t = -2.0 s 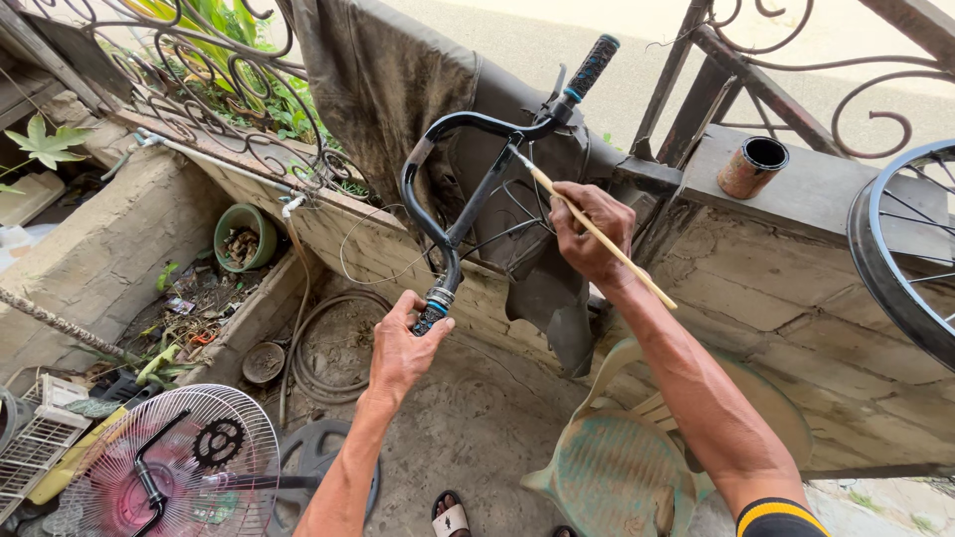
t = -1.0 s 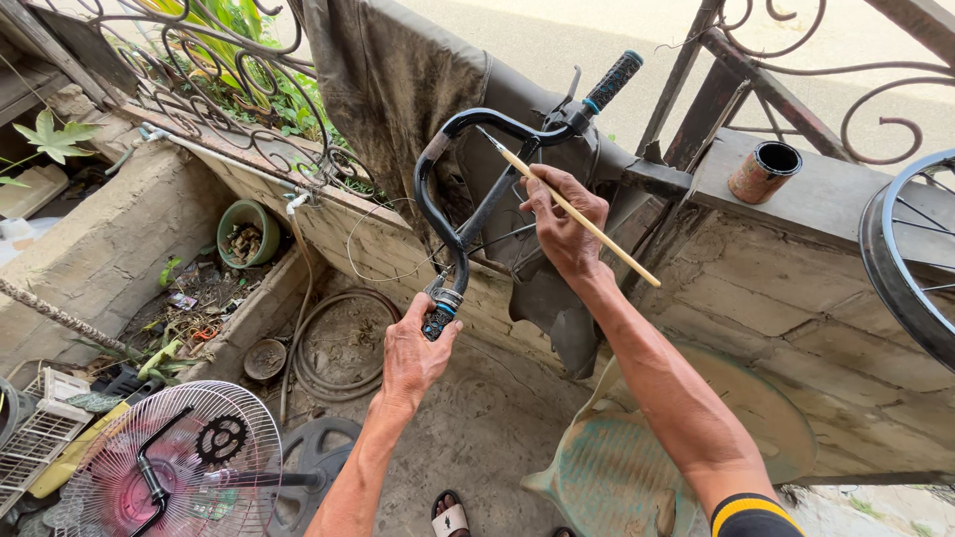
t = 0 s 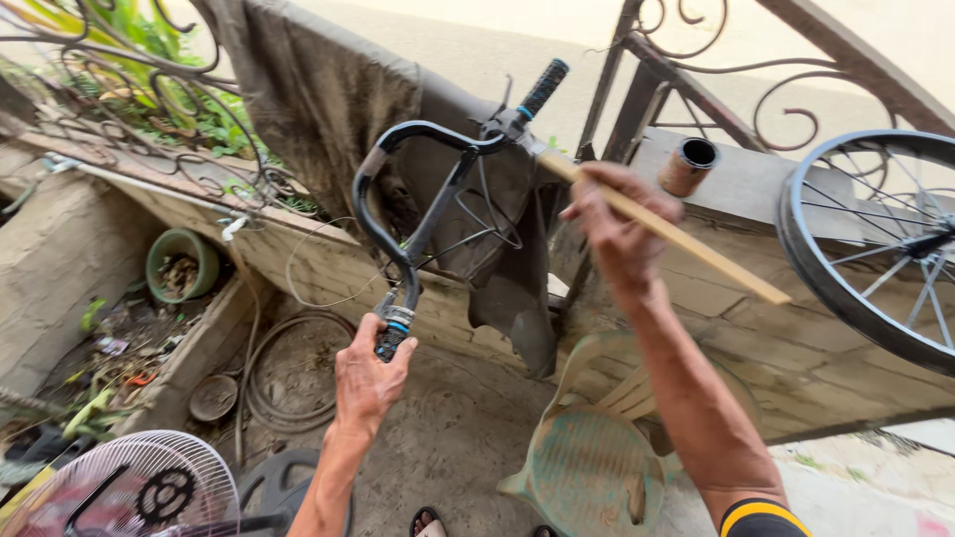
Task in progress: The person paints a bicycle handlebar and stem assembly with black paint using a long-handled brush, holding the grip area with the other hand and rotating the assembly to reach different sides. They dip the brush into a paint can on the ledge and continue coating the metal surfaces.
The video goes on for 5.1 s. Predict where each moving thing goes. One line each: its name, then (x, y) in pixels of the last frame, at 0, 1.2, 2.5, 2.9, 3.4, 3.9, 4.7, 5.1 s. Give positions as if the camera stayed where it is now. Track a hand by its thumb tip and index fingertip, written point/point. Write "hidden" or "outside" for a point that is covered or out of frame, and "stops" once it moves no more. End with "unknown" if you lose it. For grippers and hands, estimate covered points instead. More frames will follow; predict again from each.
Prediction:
black bicycle handlebar: (442, 201) (475, 212) (486, 204) (464, 205) (468, 203) (459, 204) stops
long wooden paintbrush: (657, 224) outside (575, 259) (497, 254) (509, 260) (490, 269) (511, 246) (506, 261)
left hand: (412, 338)/(385, 332) (440, 343)/(420, 343) (459, 328)/(438, 322) (442, 327)/(421, 315) (439, 331)/(419, 322) (433, 335)/(415, 323) stops
right hand: (589, 181)/(584, 169) (868, 114)/(857, 114) (517, 230)/(510, 216) (449, 220)/(442, 204) (453, 226)/(445, 211) (435, 235)/(417, 223) (451, 211)/(441, 194) (452, 230)/(431, 212)

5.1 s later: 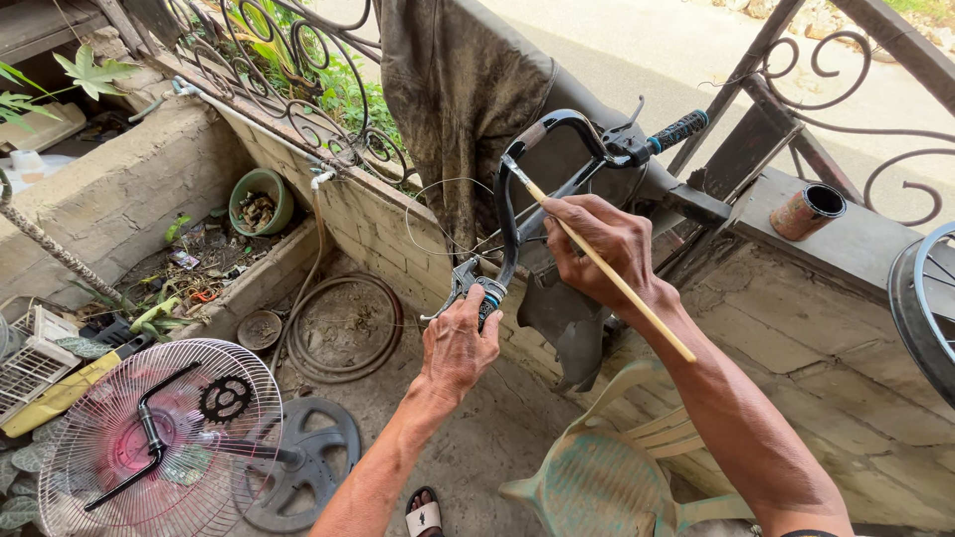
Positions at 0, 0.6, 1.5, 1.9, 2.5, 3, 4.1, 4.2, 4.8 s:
black bicycle handlebar: (552, 200) (553, 202) (569, 206) (578, 205) stops
long wooden paintbrush: (600, 261) (622, 250) (607, 275) (638, 264) (610, 262) (613, 264) (640, 277) (643, 278) (648, 269)
left hand: (499, 312)/(482, 296) (501, 314)/(483, 304) (515, 316)/(497, 306) (521, 316)/(503, 307) stops
right hand: (555, 223)/(545, 203) (576, 216)/(574, 197) (558, 242)/(558, 227) (582, 240)/(579, 225) (572, 230)/(575, 211) (571, 239)/(568, 223) (588, 257)/(583, 242) (591, 260)/(585, 245) (596, 251)/(591, 236)

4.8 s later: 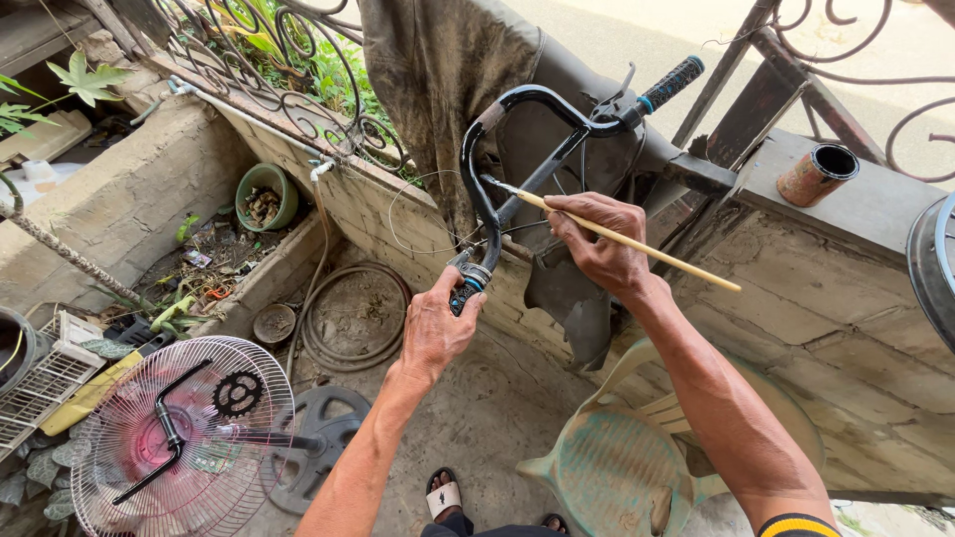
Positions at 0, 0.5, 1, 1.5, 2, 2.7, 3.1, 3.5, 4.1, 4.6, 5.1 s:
long wooden paintbrush: (612, 234) (609, 238) (613, 246) (579, 241) (562, 267) (570, 282) (573, 273) (587, 271) (607, 226) (602, 241) (569, 267)
right hand: (554, 217)/(547, 201) (553, 219)/(544, 204) (556, 230)/(549, 214) (528, 205)/(518, 187) (521, 232)/(504, 217) (519, 244)/(503, 232) (525, 235)/(510, 219) (531, 233)/(523, 216) (547, 183)/(545, 167) (541, 203)/(537, 191) (526, 231)/(513, 213)

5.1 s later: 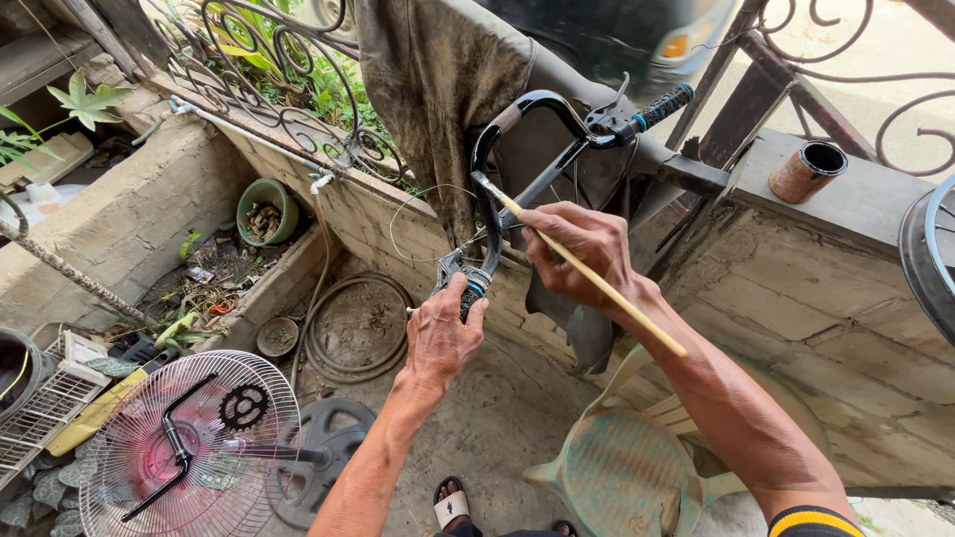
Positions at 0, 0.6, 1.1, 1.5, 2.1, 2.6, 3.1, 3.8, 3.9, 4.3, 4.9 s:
long wooden paintbrush: (577, 264) (594, 275) (609, 278) (770, 248) outside outside outside outside outside (765, 216) (663, 236)
right hand: (535, 232)/(523, 215) (545, 242)/(535, 228) (548, 242)/(541, 227) (690, 198)/(684, 186) outside (928, 109)/(920, 118) outside outside outside/(947, 128) (715, 191)/(701, 183) (611, 214)/(601, 209)

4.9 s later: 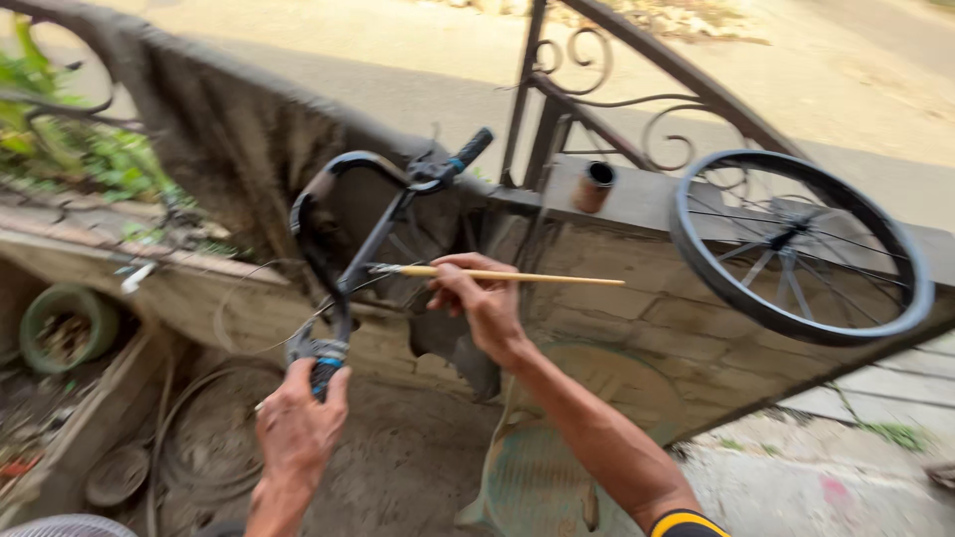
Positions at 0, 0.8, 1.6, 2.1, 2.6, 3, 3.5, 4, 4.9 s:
black bicycle handlebar: (373, 239) (357, 240) (361, 240) (357, 243) (363, 240) (362, 239) (363, 239) (363, 239) (353, 246)
long wooden paintbrush: (495, 274) (471, 263) (462, 219) (472, 207) (430, 344) (435, 354) (442, 349) (422, 316) (432, 291)
left hand: (342, 370)/(316, 363) (328, 376)/(303, 376) (330, 379)/(302, 379) (325, 382)/(298, 384) (330, 378)/(305, 381) (329, 379)/(306, 381) (329, 380)/(306, 378) (330, 379)/(306, 380) (323, 381)/(298, 389)
right hand: (446, 266)/(436, 263) (410, 264)/(404, 260) (399, 242)/(397, 242) (407, 225)/(405, 225) (373, 319)/(367, 304) (382, 331)/(371, 317) (382, 326)/(375, 313) (366, 298)/(358, 280) (348, 284)/(337, 276)

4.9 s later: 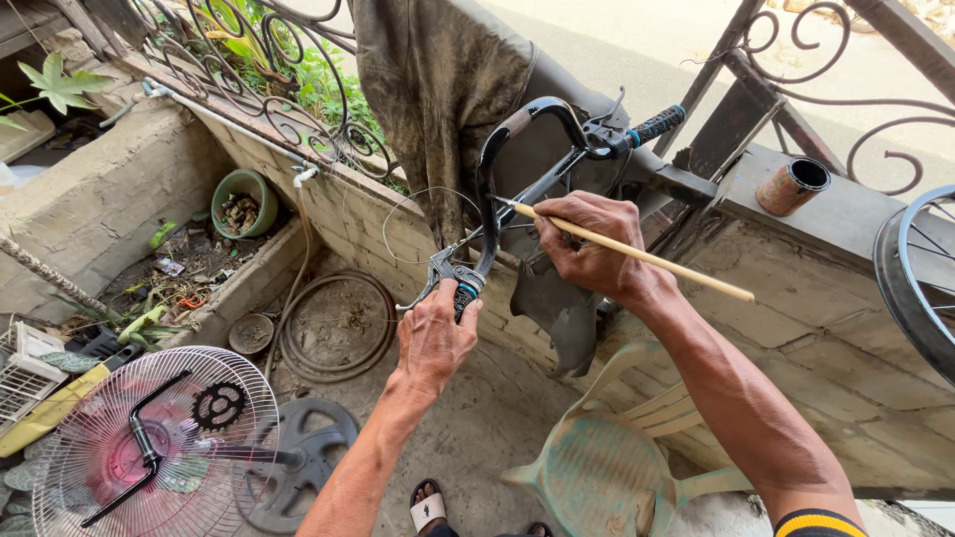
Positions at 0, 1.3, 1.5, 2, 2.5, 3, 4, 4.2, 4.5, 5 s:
long wooden paintbrush: (622, 248) outside outside outside outside outside (687, 182) (698, 172) (661, 175) (693, 154)
left hand: (477, 303)/(455, 302) (483, 302)/(460, 287) (484, 302)/(460, 287) (486, 302)/(461, 287) (485, 303)/(461, 287) (486, 301)/(464, 290) (477, 297)/(454, 287) stops
right hand: (543, 219)/(537, 208) outside/(946, 121) (909, 136)/(899, 140) (923, 134)/(918, 136) (954, 131)/(950, 134) (954, 130)/(946, 134) (620, 174)/(617, 176) (635, 163)/(632, 165) (600, 178)/(595, 180) (632, 153)/(629, 155)

